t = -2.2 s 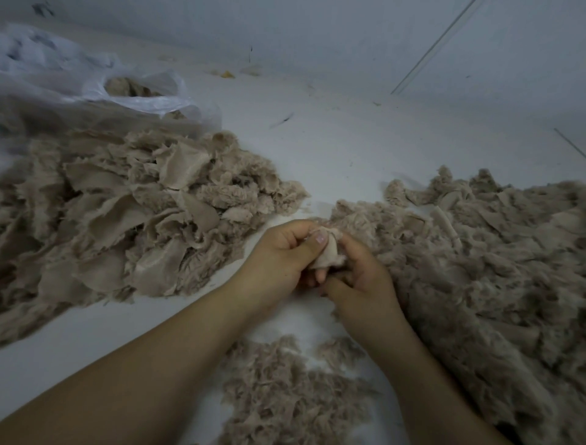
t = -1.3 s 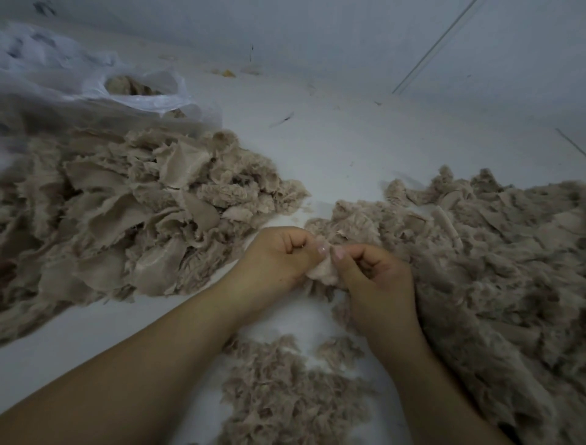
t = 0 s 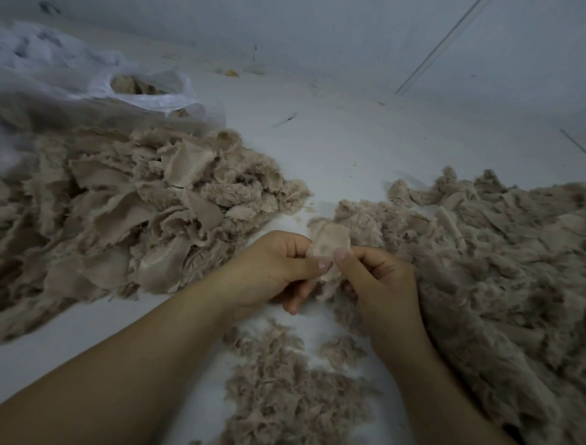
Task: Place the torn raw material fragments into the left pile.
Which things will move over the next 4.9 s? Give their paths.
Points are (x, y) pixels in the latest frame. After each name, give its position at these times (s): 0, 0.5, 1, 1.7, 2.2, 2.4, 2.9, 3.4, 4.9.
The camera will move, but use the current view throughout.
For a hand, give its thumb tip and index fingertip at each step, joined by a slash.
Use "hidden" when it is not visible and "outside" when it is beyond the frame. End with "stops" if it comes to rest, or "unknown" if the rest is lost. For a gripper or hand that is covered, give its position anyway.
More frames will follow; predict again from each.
beige fabric scrap: (330, 250) (352, 242) (320, 235) hidden hidden hidden hidden hidden hidden
beige fabric scrap: hidden hidden hidden (330, 264) (318, 238) (307, 239) (327, 246) (338, 254) hidden
left hand: (333, 258)/(313, 277) (317, 333)/(311, 331) (304, 232)/(299, 248) (325, 253)/(318, 263) (324, 244)/(325, 236) (321, 237)/(319, 243) (326, 248)/(322, 238) (298, 248)/(319, 254) (323, 253)/(330, 255)
right hand: (340, 250)/(330, 270) (352, 244)/(362, 286) (353, 241)/(334, 262) (348, 244)/(323, 241) (326, 253)/(317, 253) (345, 247)/(336, 254) (336, 250)/(328, 254) (340, 251)/(341, 243) (352, 247)/(350, 232)

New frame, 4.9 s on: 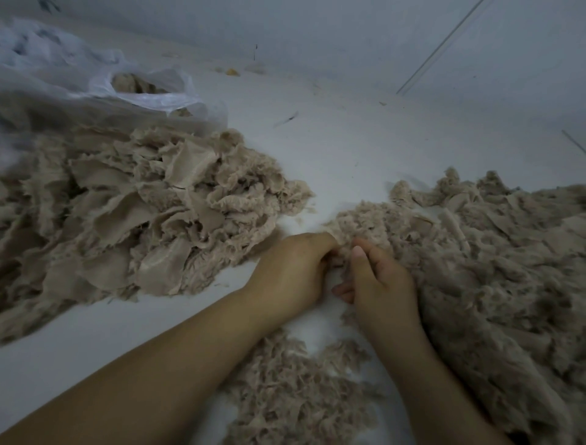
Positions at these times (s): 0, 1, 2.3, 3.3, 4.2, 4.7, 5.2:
rounded beige fabric scrap: (337, 257) (317, 254) (335, 254) (255, 221) stops
beige fabric scrap: hidden hidden hidden (332, 257) (331, 259) (330, 264) (329, 269)
left hand: (325, 255)/(333, 257) (315, 231)/(316, 241) (334, 243)/(317, 218) (330, 278)/(325, 269) (324, 229)/(331, 258) (318, 228)/(317, 258) (334, 235)/(329, 260)
right hand: (355, 248)/(352, 233) (357, 249)/(350, 258) (354, 243)/(338, 267) (352, 254)/(338, 252) (339, 256)/(339, 239) (332, 267)/(336, 244) (329, 257)/(336, 277)

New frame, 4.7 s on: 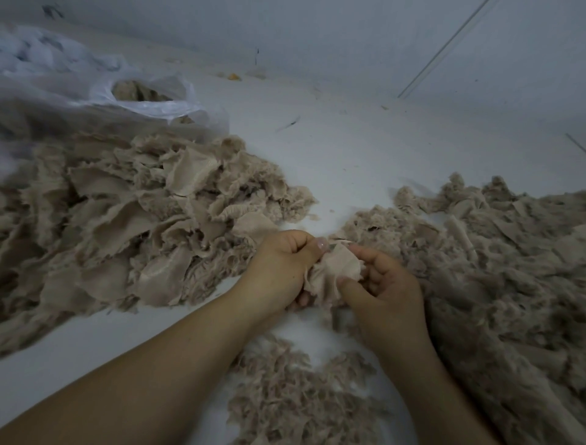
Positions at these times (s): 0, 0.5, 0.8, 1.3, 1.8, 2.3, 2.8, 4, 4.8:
beige fabric scrap: (334, 273) (333, 279) (346, 264) (356, 266) (359, 272) (311, 217) hidden hidden hidden
left hand: (322, 236)/(320, 268) (338, 244)/(333, 269) (330, 260)/(328, 272) (315, 244)/(319, 266) (313, 365)/(331, 355) (303, 222)/(304, 239) (328, 331)/(315, 350) (319, 265)/(328, 254) (340, 275)/(333, 281)
right hand: (336, 276)/(340, 253) (333, 267)/(340, 287) (352, 260)/(346, 274) (359, 253)/(361, 283) (356, 255)/(351, 282) (362, 251)/(347, 275) (367, 253)/(350, 260) (367, 261)/(355, 259) (352, 263)/(342, 251)

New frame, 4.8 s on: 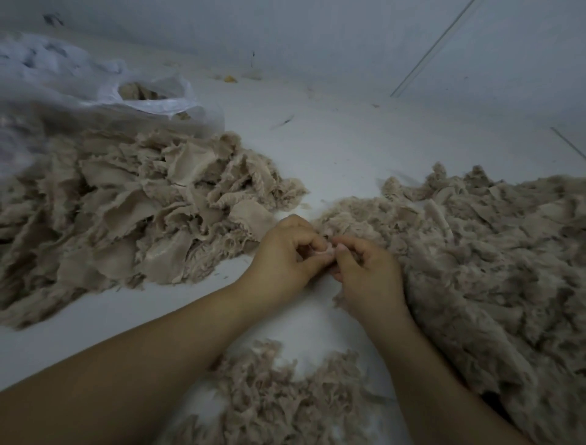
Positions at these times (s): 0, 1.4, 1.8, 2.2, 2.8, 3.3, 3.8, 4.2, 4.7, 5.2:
beige fabric scrap: (327, 251) (330, 263) (318, 267) (322, 266) (328, 243) hidden hidden hidden hidden hidden
beige fabric scrap: hidden hidden hidden hidden hidden hidden (338, 280) (325, 237) (325, 244) (319, 254)
left hand: (327, 254)/(321, 259) (330, 255)/(331, 256) (324, 237)/(325, 215) (314, 238)/(312, 247) (314, 240)/(306, 252) (292, 216)/(287, 225) (329, 272)/(324, 279) (307, 238)/(306, 243) (305, 257)/(311, 248) (303, 240)/(321, 235)
right hand: (340, 245)/(331, 235) (339, 232)/(330, 265) (331, 240)/(319, 258) (333, 245)/(323, 263) (350, 233)/(336, 254) (372, 230)/(346, 235) (378, 229)/(348, 233) (337, 237)/(335, 238) (336, 245)/(329, 239) (323, 246)/(329, 233)

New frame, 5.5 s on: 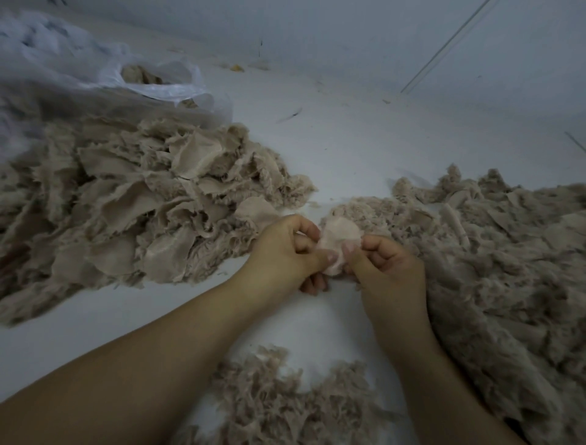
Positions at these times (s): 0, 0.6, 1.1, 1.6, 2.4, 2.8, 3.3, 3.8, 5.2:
beige fabric scrap: (337, 243) (263, 173) (233, 174) (233, 174) (233, 174) (233, 174) (233, 174) (233, 174) hidden
rounded beige fabric scrap: hidden hidden (341, 267) (324, 248) (335, 243) (356, 237) (344, 252) (343, 266) (233, 180)
left hand: (335, 254)/(319, 241) (272, 189)/(273, 199) (326, 262)/(345, 264) (316, 230)/(328, 227) (317, 229)/(321, 236) (334, 252)/(331, 261) (343, 248)/(335, 268) (335, 269)/(332, 274) (340, 250)/(336, 251)
right hand: (345, 242)/(345, 248) (376, 236)/(356, 239) (367, 233)/(344, 230) (379, 232)/(348, 237) (358, 234)/(340, 250) (376, 234)/(350, 241) (358, 242)/(340, 269) (356, 239)/(349, 266) (365, 236)/(339, 236)

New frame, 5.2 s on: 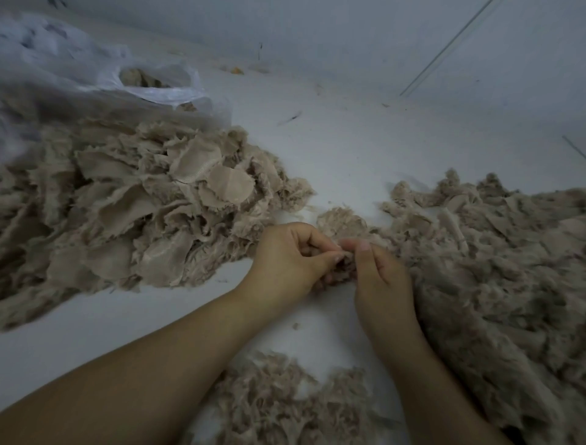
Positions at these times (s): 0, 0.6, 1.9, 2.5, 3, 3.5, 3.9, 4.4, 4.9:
frayed beige fabric scrap: (341, 261) (329, 259) (333, 252) (332, 253) (328, 258) (326, 254) (318, 238) (328, 250) (344, 248)
left hand: (338, 254)/(335, 255) (327, 253)/(343, 247) (323, 237)/(320, 244) (342, 246)/(330, 253) (325, 236)/(317, 254) (319, 235)/(309, 250) (318, 223)/(313, 247) (321, 234)/(316, 243) (330, 238)/(324, 270)
right hand: (363, 240)/(337, 241) (337, 263)/(323, 263) (368, 240)/(358, 273) (358, 246)/(347, 264) (361, 243)/(351, 269) (365, 245)/(353, 263) (354, 272)/(339, 251) (350, 244)/(351, 263) (352, 242)/(350, 261)

